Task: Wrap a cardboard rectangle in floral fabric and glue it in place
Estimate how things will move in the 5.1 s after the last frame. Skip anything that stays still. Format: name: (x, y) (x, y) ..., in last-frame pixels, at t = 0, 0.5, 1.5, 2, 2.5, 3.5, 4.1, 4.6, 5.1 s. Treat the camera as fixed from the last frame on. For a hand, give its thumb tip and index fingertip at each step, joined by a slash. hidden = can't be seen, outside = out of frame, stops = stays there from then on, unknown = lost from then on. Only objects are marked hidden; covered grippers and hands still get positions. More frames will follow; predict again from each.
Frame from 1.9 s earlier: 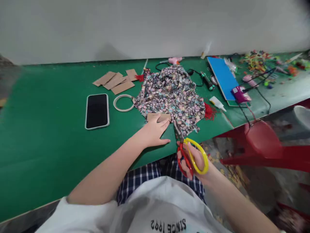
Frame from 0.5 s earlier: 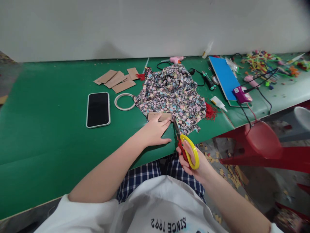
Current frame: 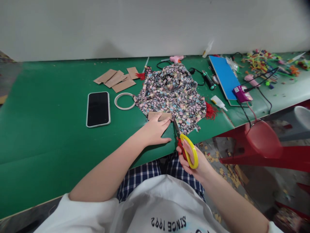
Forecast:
right hand: (182, 140)/(180, 142) (182, 140)/(180, 144) (186, 138)/(178, 140) (185, 140)/(177, 142) (183, 135)/(177, 139) (180, 135)/(177, 136) (178, 134)/(177, 135) (179, 135)/(180, 139) (177, 135)/(178, 138)

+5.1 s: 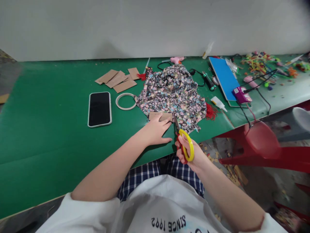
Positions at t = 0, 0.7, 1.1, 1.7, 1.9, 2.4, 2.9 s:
red and yellow scissors: (182, 137) (188, 142) (186, 138) (186, 134) stops
right hand: (178, 136)/(179, 138) (191, 134)/(179, 137) (186, 132)/(179, 136) (182, 130)/(179, 132) (181, 129)/(179, 132) (181, 129)/(178, 132) (180, 130)/(180, 137)

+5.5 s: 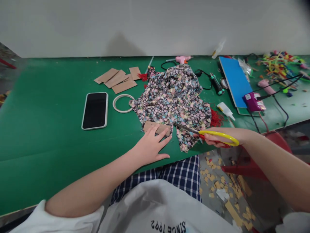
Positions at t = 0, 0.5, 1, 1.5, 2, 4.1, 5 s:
red and yellow scissors: hidden (204, 133) (202, 131) (200, 128) (200, 128) hidden (195, 129)

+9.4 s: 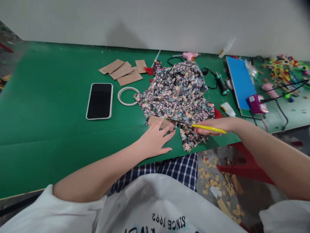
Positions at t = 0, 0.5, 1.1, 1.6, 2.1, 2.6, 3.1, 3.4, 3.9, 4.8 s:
red and yellow scissors: (196, 126) (194, 125) (191, 126) (190, 127) (190, 127) (189, 127) (191, 127) (192, 126) (188, 124) (188, 122)
right hand: (195, 132)/(198, 134) (191, 131)/(197, 133) (191, 132)/(195, 124) (187, 132)/(193, 125) (188, 133)/(193, 123) (187, 132)/(193, 126) (188, 132)/(193, 128) (189, 135)/(193, 130) (184, 134)/(188, 123) (184, 133)/(189, 120)

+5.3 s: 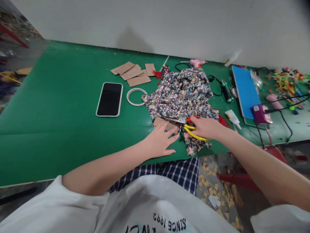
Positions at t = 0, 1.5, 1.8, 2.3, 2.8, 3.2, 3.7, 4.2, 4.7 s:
left hand: (175, 152)/(180, 135) (175, 152)/(179, 135) (175, 152)/(179, 135) (175, 152)/(179, 135) (174, 138)/(173, 132) (166, 112)/(166, 112) stops
right hand: (186, 133)/(192, 125) (187, 127)/(192, 123) (187, 129)/(190, 126) (187, 127)/(189, 127) (188, 127)/(189, 129) (186, 134)/(191, 128) (184, 134)/(192, 128) (182, 129)/(189, 124) (184, 125)/(189, 125)

